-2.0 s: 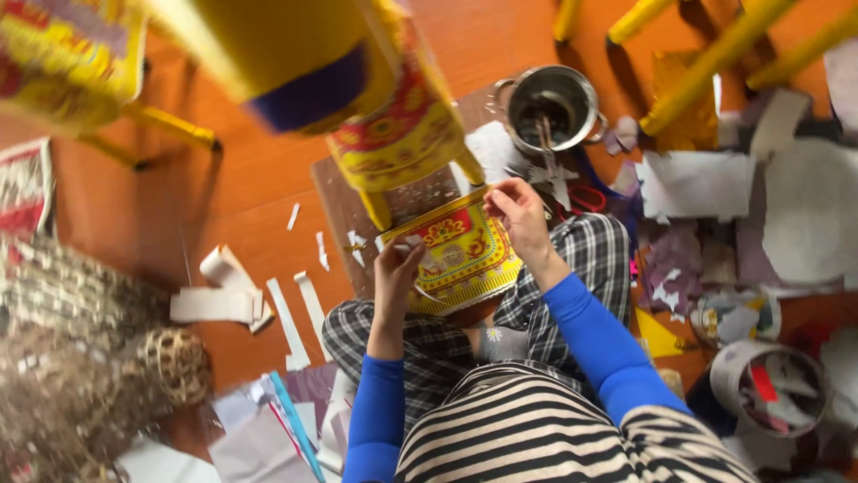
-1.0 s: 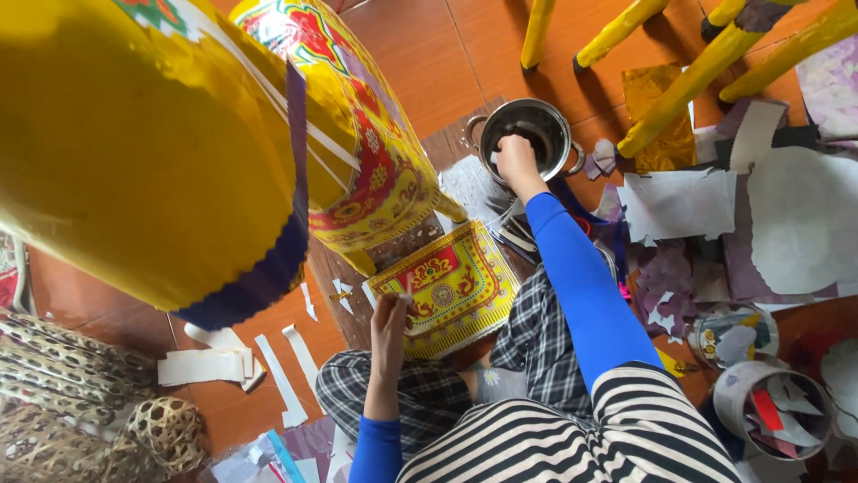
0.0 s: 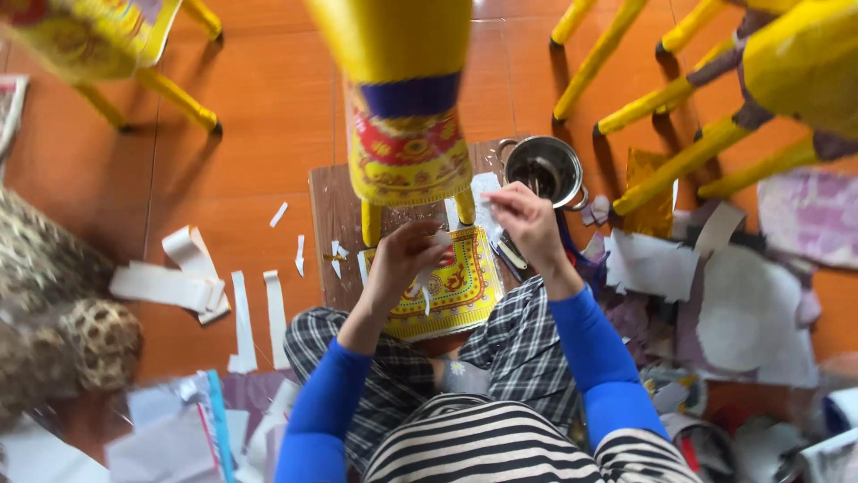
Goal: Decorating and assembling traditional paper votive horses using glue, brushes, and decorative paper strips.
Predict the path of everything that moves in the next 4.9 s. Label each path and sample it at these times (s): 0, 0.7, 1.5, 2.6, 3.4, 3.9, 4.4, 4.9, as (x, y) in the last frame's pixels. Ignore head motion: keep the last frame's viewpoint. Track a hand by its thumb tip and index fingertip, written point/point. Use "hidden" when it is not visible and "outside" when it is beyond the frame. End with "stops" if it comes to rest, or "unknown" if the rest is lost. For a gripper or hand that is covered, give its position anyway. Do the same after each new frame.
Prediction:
white paper strip tassel: (422, 286) (395, 302) (394, 285) hidden hidden (392, 171) (389, 164) (388, 174)
white paper strip tassel: (426, 286) (404, 296) (454, 264) (440, 149) (443, 140) (443, 145) stops
left hand: (438, 246)/(438, 228) (424, 272)/(431, 254) (416, 239)/(423, 224) (354, 101)/(333, 56) (345, 110)/(337, 65) (357, 125)/(339, 62) (352, 126)/(334, 59) (332, 121)/(325, 68)
right hand: (497, 211)/(485, 196) (447, 266)/(427, 257) (468, 237)/(454, 236) (453, 78)/(455, 33) (464, 81)/(454, 70) (476, 89)/(451, 57) (473, 88)/(446, 52) (476, 86)/(451, 61)

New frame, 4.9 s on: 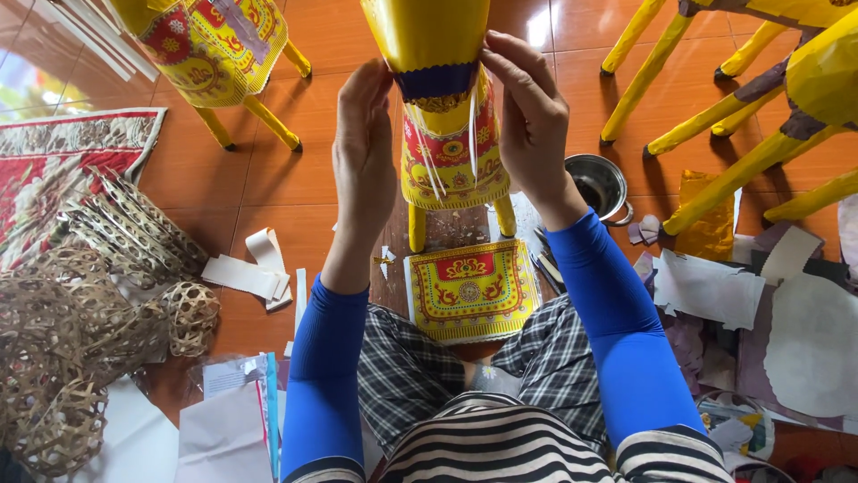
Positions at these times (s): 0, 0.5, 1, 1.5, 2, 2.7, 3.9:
white paper strip tassel: (428, 158) (427, 151) (426, 148) (442, 189) stops
white paper strip tassel: (473, 134) (479, 127) (477, 127) (485, 172) stops
left hand: (381, 109)/(377, 63) (396, 115)/(383, 62) (391, 114)/(385, 71) (377, 156)/(358, 129) (466, 333)/(470, 327) (442, 326)/(446, 324) (523, 335)/(526, 321)
right hand: (507, 74)/(481, 49) (509, 76)/(481, 49) (505, 83)/(484, 55) (573, 138)/(574, 140) (709, 392)/(706, 397) (716, 437)/(716, 429) (654, 370)/(656, 367)

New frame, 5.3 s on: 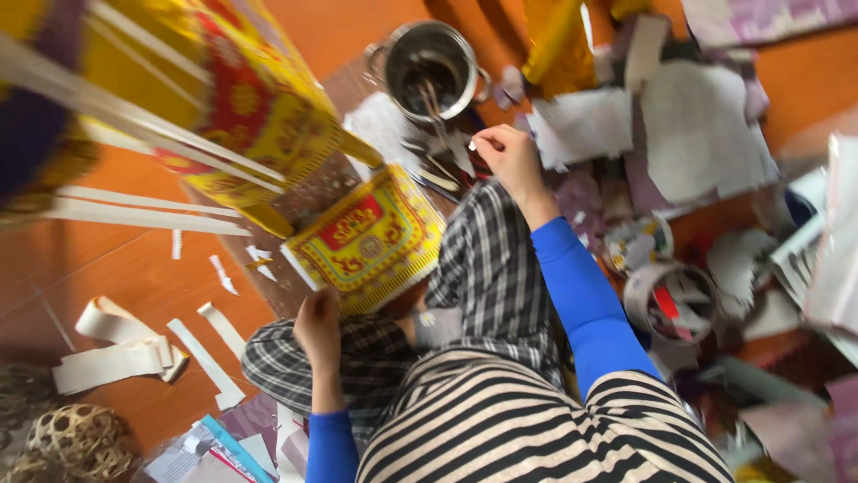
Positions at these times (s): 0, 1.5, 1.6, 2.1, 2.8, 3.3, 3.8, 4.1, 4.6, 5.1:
small round paper ornament: (472, 145) (387, 145) (380, 195) (332, 265) (345, 265) (345, 250) (343, 245) (346, 266) (288, 270) (183, 278)
small round paper ornament: (473, 145) (388, 145) (381, 195) (334, 263) (348, 264) (347, 248) (345, 244) (348, 265) (324, 250) (278, 219)
left hand: (333, 295)/(330, 291) (325, 280)/(320, 273) (336, 268)/(330, 256) (330, 274)/(338, 255) (342, 267)/(348, 252) (341, 259)/(345, 244) (336, 258)/(342, 244) (341, 272)/(343, 262) (359, 284)/(364, 274) (319, 288)/(319, 280)
right hand: (479, 138)/(479, 137) (397, 149)/(388, 143) (381, 194)/(371, 188) (348, 280)/(322, 272) (356, 267)/(341, 265) (353, 259)/(345, 254) (364, 259)/(345, 251) (367, 272)/(356, 271) (376, 289)/(370, 283) (378, 260)/(378, 261)

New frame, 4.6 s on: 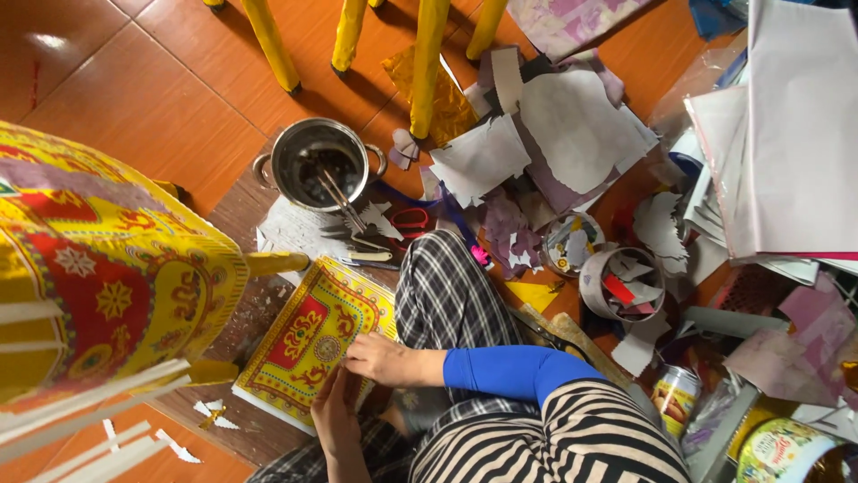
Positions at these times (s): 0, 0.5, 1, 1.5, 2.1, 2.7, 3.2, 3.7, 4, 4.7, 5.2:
small round paper ornament: (255, 392) (139, 449) outside outside outside outside hidden hidden hidden hidden hidden
small round paper ornament: (281, 357) (211, 353) (32, 342) outside outside hidden hidden hidden hidden hidden hidden
left hand: (339, 372)/(341, 360) (299, 395)/(297, 386) outside outside outside outside (54, 460)/(4, 456) (318, 409)/(314, 398) (286, 411)/(287, 400) (294, 408)/(294, 398) (296, 411)/(295, 400)
right hand: (355, 371)/(347, 367) (345, 342)/(345, 343) (71, 329)/(45, 335) outside outside outside (279, 316)/(269, 312) (554, 231)/(555, 227) (637, 251)/(643, 252) (625, 268)/(629, 261) (641, 265)/(639, 255)

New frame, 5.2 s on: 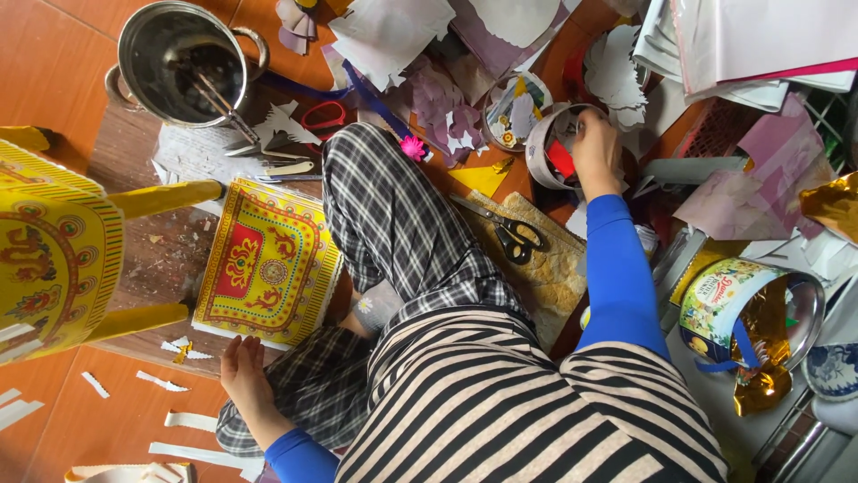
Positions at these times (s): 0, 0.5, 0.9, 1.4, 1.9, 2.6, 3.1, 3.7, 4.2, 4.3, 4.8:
paper horse eye cutout: hidden hidden hidden hidden (340, 185) (192, 361) (192, 369) (23, 430) hidden hidden hidden
paper horse eye cutout: hidden hidden hidden hidden (345, 181) (197, 347) (192, 355) (71, 334) outside outside hidden
left hand: (238, 346)/(238, 335) (240, 345)/(238, 335) (240, 344)/(238, 334) (243, 345)/(241, 335) (304, 271)/(280, 244) (207, 362)/(171, 352) (191, 360)/(189, 350) (32, 436)/(22, 426) unknown
right hand: (582, 128)/(580, 117) (572, 133)/(574, 115) (576, 127)/(574, 119) (581, 115)/(584, 115) (361, 183)/(355, 185) (214, 340)/(201, 337) (186, 345)/(182, 343) (82, 317)/(40, 309) outside outside unknown

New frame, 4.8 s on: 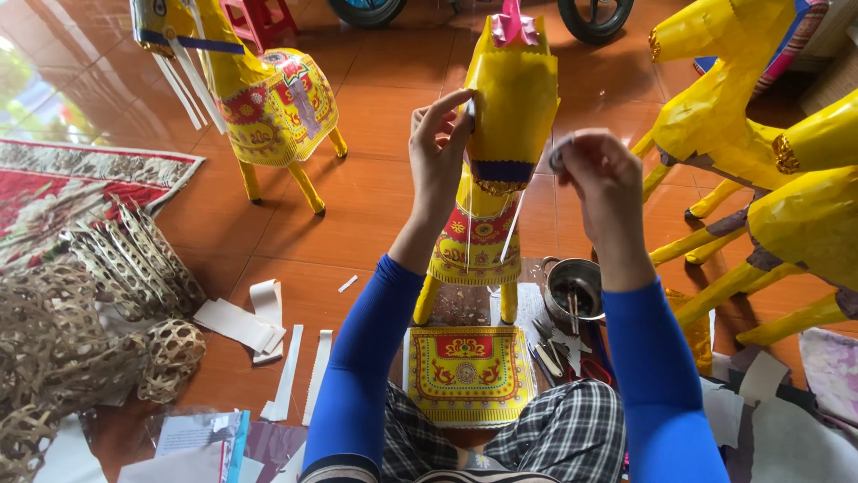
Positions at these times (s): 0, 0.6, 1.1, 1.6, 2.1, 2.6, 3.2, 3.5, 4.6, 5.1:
paper horse eye cutout: (558, 157) (546, 119) (547, 114) (545, 111) (538, 114) (538, 114) hidden hidden hidden hidden
narrow white paper cutout: hidden hidden hidden hidden hidden hidden hidden hidden (542, 356) (504, 357)
left hand: (471, 117)/(469, 94) (468, 119)/(468, 102) (458, 132)/(467, 108) (459, 123)/(472, 105) (441, 152)/(460, 126) (450, 163)/(466, 129) (442, 197)/(460, 172) (424, 314)/(431, 307) (502, 372)/(510, 356) (485, 372)/(505, 358)
right hand: (567, 154)/(565, 151) (553, 113)/(564, 114) (554, 115)/(557, 107) (542, 115)/(547, 102) (553, 132)/(547, 112) (544, 150)/(537, 122) (580, 203)/(582, 184) (640, 373)/(642, 366) (535, 382)/(529, 385) (505, 387)/(502, 399)

